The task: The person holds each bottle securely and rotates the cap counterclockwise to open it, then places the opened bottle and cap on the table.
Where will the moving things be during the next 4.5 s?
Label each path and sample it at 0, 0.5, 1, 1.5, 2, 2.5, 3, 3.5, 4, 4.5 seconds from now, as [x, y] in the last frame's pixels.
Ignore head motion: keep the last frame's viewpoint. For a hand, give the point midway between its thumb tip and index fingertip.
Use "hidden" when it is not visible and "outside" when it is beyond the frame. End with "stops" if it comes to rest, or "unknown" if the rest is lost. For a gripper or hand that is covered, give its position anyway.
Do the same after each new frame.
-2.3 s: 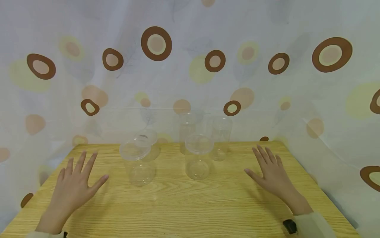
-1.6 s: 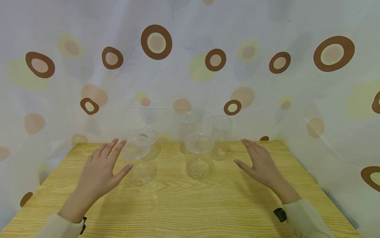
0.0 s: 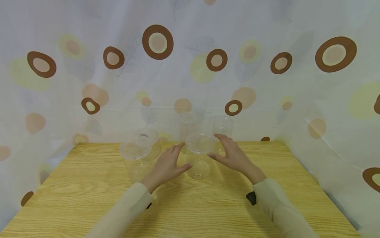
right hand: [215, 143] [211, 142] [210, 142] [210, 141] [210, 140] [208, 139] [205, 140] [204, 140] [207, 136] [205, 136]

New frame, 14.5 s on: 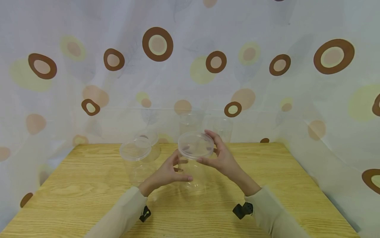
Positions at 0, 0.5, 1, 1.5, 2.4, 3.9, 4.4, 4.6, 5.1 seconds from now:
clear plastic jar: [194, 170] [195, 172] [194, 170] [194, 171] [194, 171] [188, 175] [176, 178] [168, 182] [140, 189]
translucent round screw lid: [196, 145] [198, 149] [196, 145] [197, 147] [196, 146] [212, 138] [228, 143] [234, 149] [249, 154]
left hand: [194, 159] [195, 162] [195, 159] [195, 160] [195, 159] [188, 165] [176, 170] [168, 173] [142, 179]
right hand: [206, 143] [207, 145] [208, 143] [205, 145] [206, 144] [220, 135] [235, 140] [240, 144] [255, 148]

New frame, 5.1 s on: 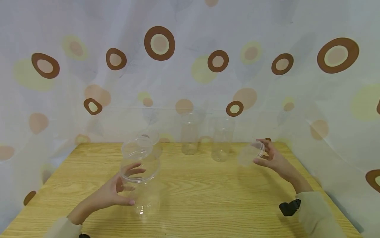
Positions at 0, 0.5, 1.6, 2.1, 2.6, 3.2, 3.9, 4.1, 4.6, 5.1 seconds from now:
clear plastic jar: [142, 188] [113, 184] [103, 167] [104, 166] [103, 165] stops
translucent round screw lid: [251, 154] [265, 158] [261, 169] [260, 172] stops
left hand: [144, 178] [118, 175] [108, 162] [107, 161] [106, 162] [103, 161] [88, 146] [94, 143] [114, 144] [126, 154]
right hand: [257, 148] [266, 151] [256, 164] [253, 169] [252, 169] [254, 163] [242, 150] [236, 148] unknown

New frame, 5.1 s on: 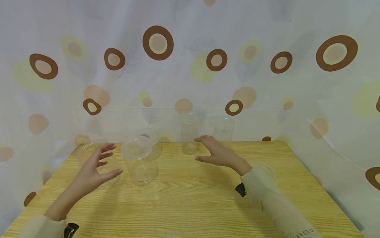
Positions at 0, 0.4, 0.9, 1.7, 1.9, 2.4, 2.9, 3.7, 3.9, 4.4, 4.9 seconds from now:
clear plastic jar with lid: [140, 162] [140, 162] [140, 162] [140, 162] [140, 162] [142, 161] [151, 161] [174, 162] [178, 162] [185, 163] [188, 164]
left hand: [126, 155] [132, 163] [137, 162] [142, 160] [142, 160] [144, 159] [154, 159] [173, 158] [178, 159] [186, 159] [189, 158]
right hand: [198, 148] [186, 147] [173, 145] [155, 146] [154, 146] [156, 145] [165, 143] [186, 144] [189, 144] [194, 144] [197, 144]

